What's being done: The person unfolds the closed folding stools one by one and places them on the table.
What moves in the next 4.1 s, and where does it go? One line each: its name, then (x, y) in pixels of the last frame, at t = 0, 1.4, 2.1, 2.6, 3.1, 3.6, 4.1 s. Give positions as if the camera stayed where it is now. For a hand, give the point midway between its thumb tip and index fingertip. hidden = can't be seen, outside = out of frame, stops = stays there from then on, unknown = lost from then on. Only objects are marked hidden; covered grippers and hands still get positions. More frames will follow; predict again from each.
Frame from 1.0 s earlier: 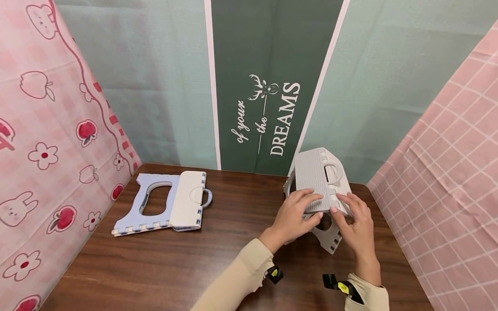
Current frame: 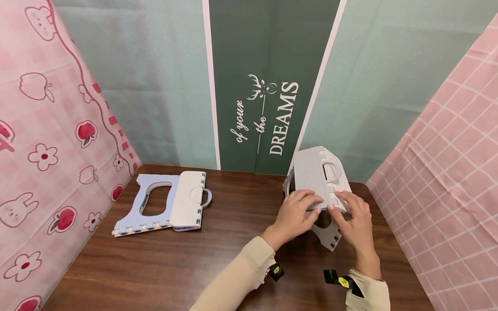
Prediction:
left hand: (327, 207) (326, 207) (325, 206) (326, 207) (304, 208) (286, 210) (271, 210)
right hand: (341, 203) (338, 205) (337, 205) (337, 203) (325, 205) (308, 206) (294, 205)

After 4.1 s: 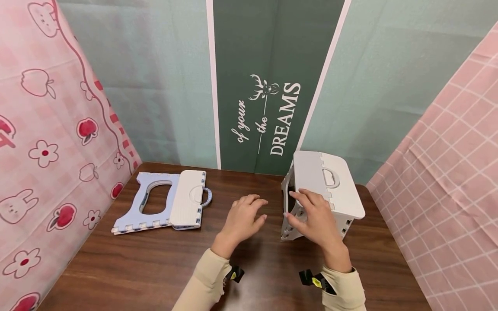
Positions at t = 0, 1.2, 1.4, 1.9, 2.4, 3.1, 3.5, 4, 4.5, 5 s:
left hand: (271, 211) (243, 207) (237, 207) (222, 209) (204, 211) (179, 211) (170, 214) (163, 218) (154, 222) (146, 223)
right hand: (295, 206) (268, 213) (264, 215) (256, 218) (244, 223) (227, 224) (220, 224) (214, 225) (208, 225) (202, 227)

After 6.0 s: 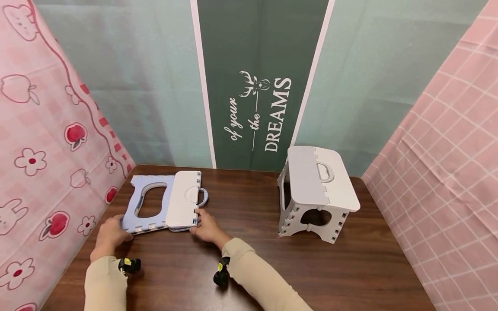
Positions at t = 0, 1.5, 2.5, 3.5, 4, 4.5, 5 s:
blue and white folding stool: (163, 203) (168, 203) (174, 202) (183, 200) (186, 201) (187, 199) (191, 197)
left hand: (127, 229) (130, 231) (137, 233) (147, 232) (149, 232) (151, 231) (157, 230)
right hand: (195, 222) (198, 223) (207, 221) (214, 218) (216, 220) (216, 217) (218, 212)

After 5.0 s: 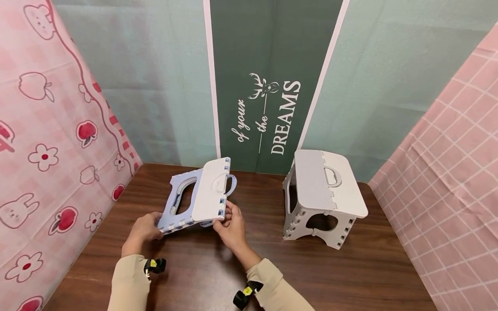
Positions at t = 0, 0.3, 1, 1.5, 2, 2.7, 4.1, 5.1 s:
blue and white folding stool: (198, 197) (200, 195) (203, 193) (204, 192) (208, 189) (211, 187) (218, 183) (220, 181)
left hand: (162, 229) (166, 228) (170, 226) (174, 226) (182, 228) (189, 229) (202, 229) (212, 228)
right hand: (224, 213) (225, 209) (224, 207) (223, 205) (224, 203) (225, 199) (225, 192) (221, 187)

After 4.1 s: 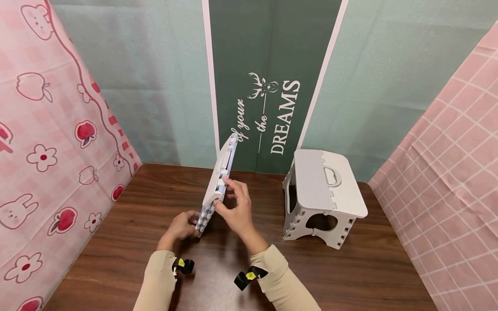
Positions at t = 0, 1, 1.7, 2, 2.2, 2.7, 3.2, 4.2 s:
left hand: (202, 229) (212, 229) (214, 230) (215, 230) (216, 230) (214, 222) (215, 218) (215, 218)
right hand: (223, 192) (221, 187) (215, 186) (215, 185) (217, 186) stops

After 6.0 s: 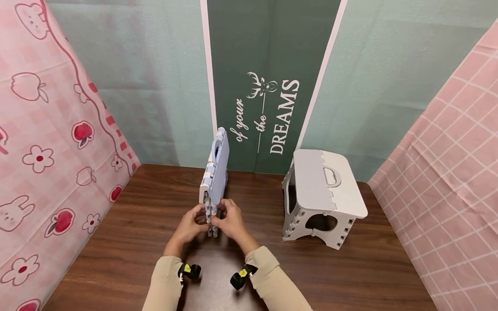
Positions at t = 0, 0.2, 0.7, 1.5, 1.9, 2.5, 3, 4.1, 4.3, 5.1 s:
left hand: (214, 220) (214, 220) (212, 219) (207, 221) (206, 221) (205, 220) (206, 220) (205, 219) stops
right hand: (219, 213) (219, 213) (218, 213) (225, 216) (229, 216) (232, 215) (232, 215) (239, 215) (241, 216) (244, 215)

